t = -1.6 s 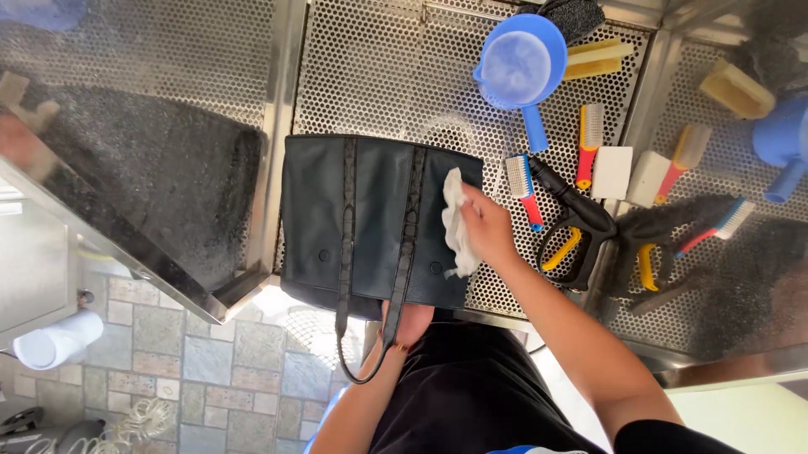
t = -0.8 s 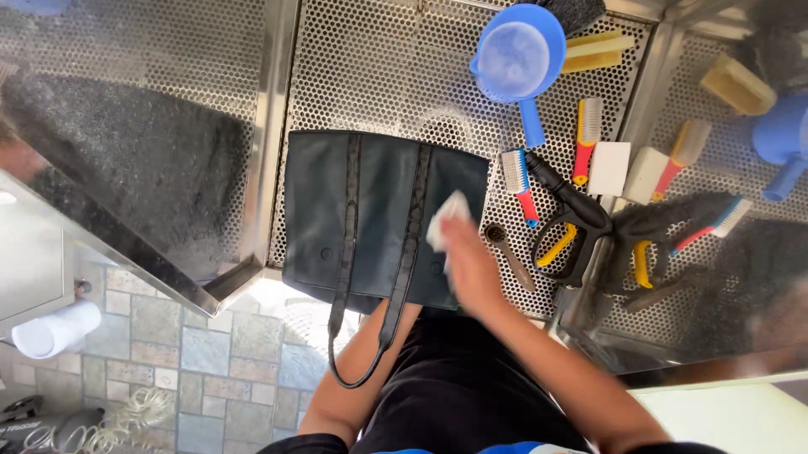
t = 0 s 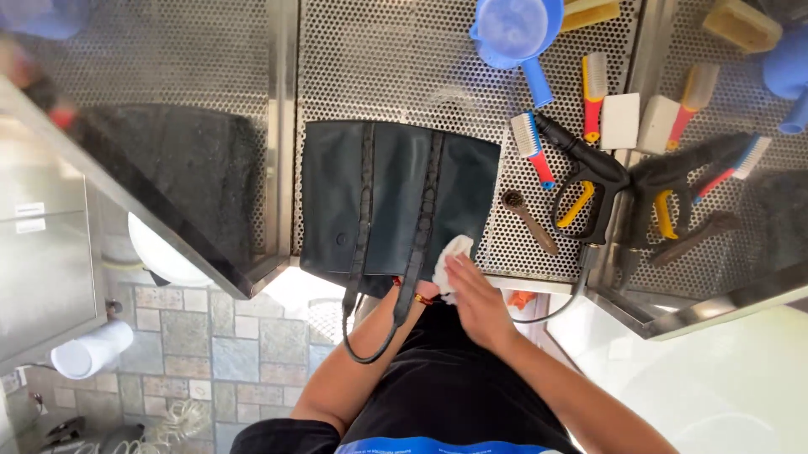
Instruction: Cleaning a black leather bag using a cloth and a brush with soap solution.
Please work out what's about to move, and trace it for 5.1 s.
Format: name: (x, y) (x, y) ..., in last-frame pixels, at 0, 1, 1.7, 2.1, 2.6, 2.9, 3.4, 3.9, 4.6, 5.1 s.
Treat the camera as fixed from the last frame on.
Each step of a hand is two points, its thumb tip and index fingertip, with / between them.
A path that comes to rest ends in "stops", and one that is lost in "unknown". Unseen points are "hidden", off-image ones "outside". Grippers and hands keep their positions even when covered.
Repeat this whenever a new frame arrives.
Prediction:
black leather bag: (398, 206) (409, 202) (394, 193) (384, 192) (384, 189) (383, 192) (367, 215) (367, 215) (415, 203) (403, 206)
white cloth: (452, 265) (412, 294) (414, 253) (407, 261) (391, 246) (416, 240) (435, 277) (503, 215) (454, 227) (449, 278)
left hand: (412, 233)/(430, 221) (339, 241)/(359, 232) (342, 250)/(364, 240) (343, 256)/(355, 240) (369, 288)/(358, 278) (369, 268)/(354, 253) (415, 237)/(416, 222) outside (385, 243)/(381, 204) (369, 319)/(364, 317)
right hand: (464, 282)/(449, 262) (405, 271)/(404, 268) (403, 216)/(401, 218) (384, 236)/(385, 228) (382, 228)/(385, 225) (400, 208)/(399, 208) (430, 224)/(418, 225) (534, 185)/(524, 163) (469, 244)/(449, 230) (477, 290)/(448, 282)

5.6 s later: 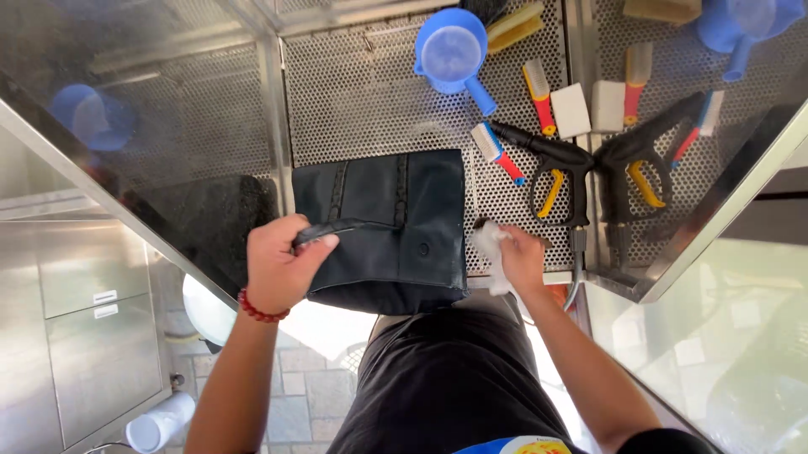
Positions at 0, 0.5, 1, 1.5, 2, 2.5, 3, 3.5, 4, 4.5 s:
black leather bag: (381, 227) (361, 212) (379, 220) (377, 204) (388, 205) (387, 201) (383, 203) (387, 205) (376, 219) (392, 218)
white cloth: (492, 256) (462, 267) (445, 293) (448, 288) (433, 304) (437, 312) (435, 310) stops
left hand: (333, 240)/(306, 252) (180, 234)/(166, 249) (218, 260)/(202, 267) (422, 289)/(396, 247) (392, 277)/(388, 271) (362, 243)/(359, 242) (393, 260)/(377, 264) (377, 205)/(368, 174) (341, 173)/(345, 176) (417, 171)/(407, 182)
right hand: (504, 242)/(500, 230) (456, 253)/(461, 230) (437, 273)/(439, 260) (433, 267)/(436, 254) (425, 287)/(426, 264) (426, 293)/(429, 279) (422, 292)/(426, 279) (422, 292)/(426, 279) (422, 293)/(423, 280) (420, 297)/(419, 281)

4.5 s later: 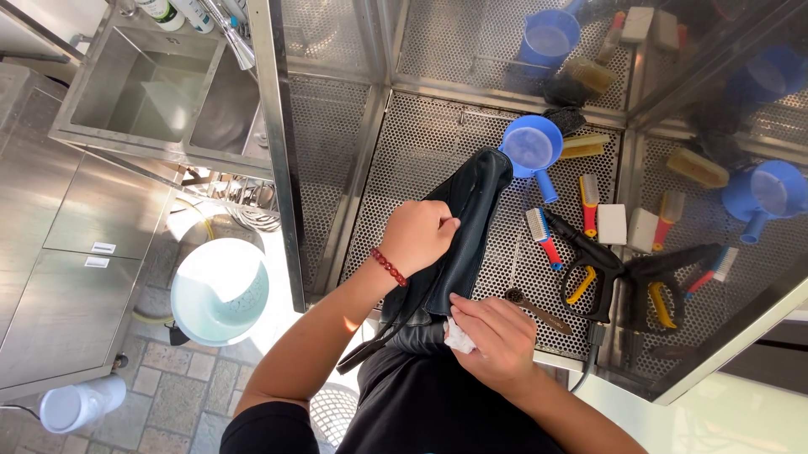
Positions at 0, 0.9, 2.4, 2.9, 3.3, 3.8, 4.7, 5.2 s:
black leather bag: (457, 246) (460, 239) (366, 281) (374, 358) (353, 260) (395, 317) (392, 263) (418, 288)
white cloth: (458, 337) (467, 329) (470, 343) (560, 275) (494, 256) (481, 206) (466, 184) (508, 242)
left hand: (457, 221)/(445, 229) (440, 268)/(452, 240) (385, 303)/(381, 292) (343, 330)/(342, 318) (324, 355)/(325, 341) (320, 357)/(322, 342) (394, 374)/(348, 324) (390, 369)/(361, 349)
right hand: (450, 324)/(457, 307) (456, 318)/(465, 304) (462, 341)/(469, 319) (571, 234)/(552, 242) (485, 205)/(472, 210) (462, 156)/(442, 164) (442, 147)/(440, 145) (504, 191)/(495, 193)

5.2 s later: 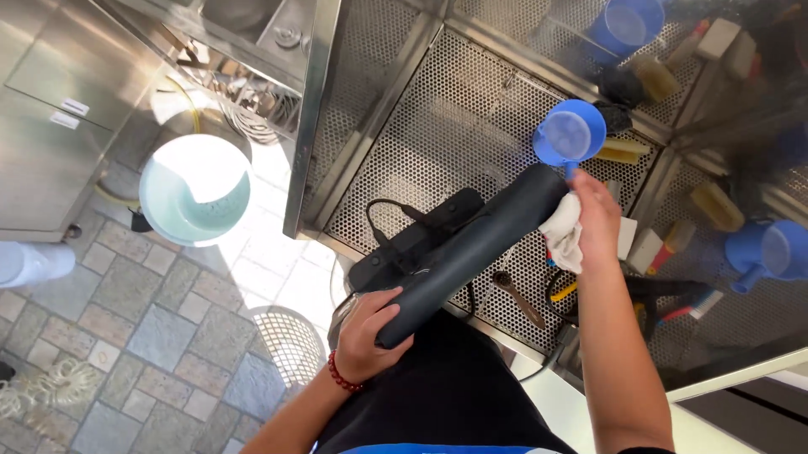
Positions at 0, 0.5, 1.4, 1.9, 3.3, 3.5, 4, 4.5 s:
black leather bag: (461, 256) (460, 244) (433, 247) (446, 242) (496, 246) (488, 249) (434, 178) (524, 297)
white cloth: (563, 233) (405, 318) (455, 272) (409, 322) (373, 312) (403, 275) (478, 162) (550, 216)
left hand: (413, 330)/(396, 304) (417, 339)/(392, 311) (414, 331)/(377, 289) (419, 335)/(366, 289) (419, 326)/(391, 284) (415, 328)/(392, 279) (383, 270)/(361, 243) (418, 364)/(454, 330)
right hand: (578, 179)/(564, 178) (420, 308)/(421, 282) (444, 281)/(438, 267) (404, 322)/(399, 298) (403, 354)/(403, 319) (436, 299)/(437, 274) (516, 154)/(521, 154) (468, 323)/(532, 304)

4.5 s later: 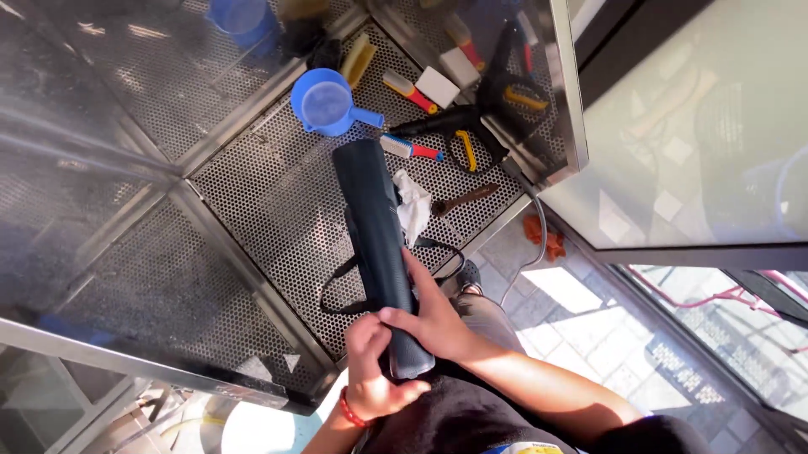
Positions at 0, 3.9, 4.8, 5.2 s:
black leather bag: (383, 256) (797, 385) (591, 227) (481, 150)
left hand: (418, 368)/(382, 324) (731, 435)/outside (485, 287)/(444, 294) (312, 185)/(251, 176)
right hand: (387, 309)/(402, 250) outside (740, 178)/(732, 170) (650, 91)/(646, 62)

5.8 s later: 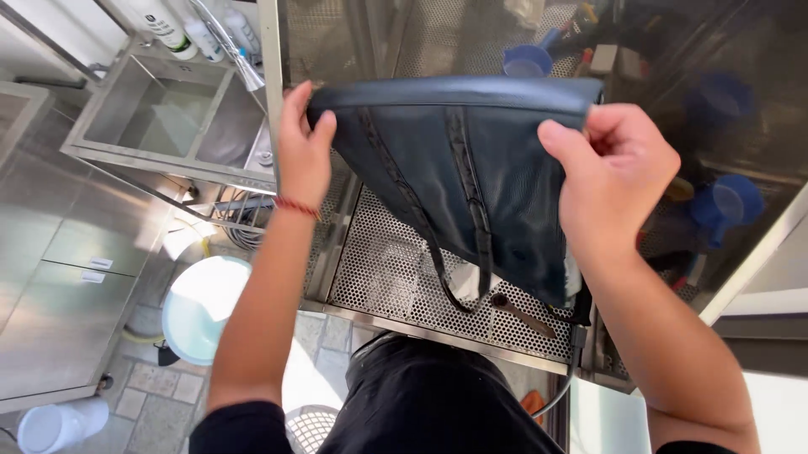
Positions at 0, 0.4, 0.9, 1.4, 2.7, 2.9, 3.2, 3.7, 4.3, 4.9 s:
black leather bag: (461, 177) (412, 153) (475, 158) (435, 242) (409, 272) (384, 278) (382, 281) (372, 306) (392, 295) (387, 291)
left hand: (334, 124)/(307, 90) (483, 299)/(465, 254) (408, 228)/(383, 246) (384, 189)/(366, 222) (273, 308)/(272, 316) (319, 320)/(293, 290) (359, 292)/(368, 264) (344, 303)/(362, 278) (323, 316)/(336, 290) (318, 316)/(317, 276)
right hand: (548, 132)/(567, 132) (423, 63)/(435, 58) (489, 24)/(505, 20) (518, 270)/(553, 255) (466, 310)/(468, 294) (437, 334)/(442, 314) (419, 391)/(411, 363) (420, 329)/(419, 276) (513, 260)/(499, 258) (504, 260)/(488, 257)

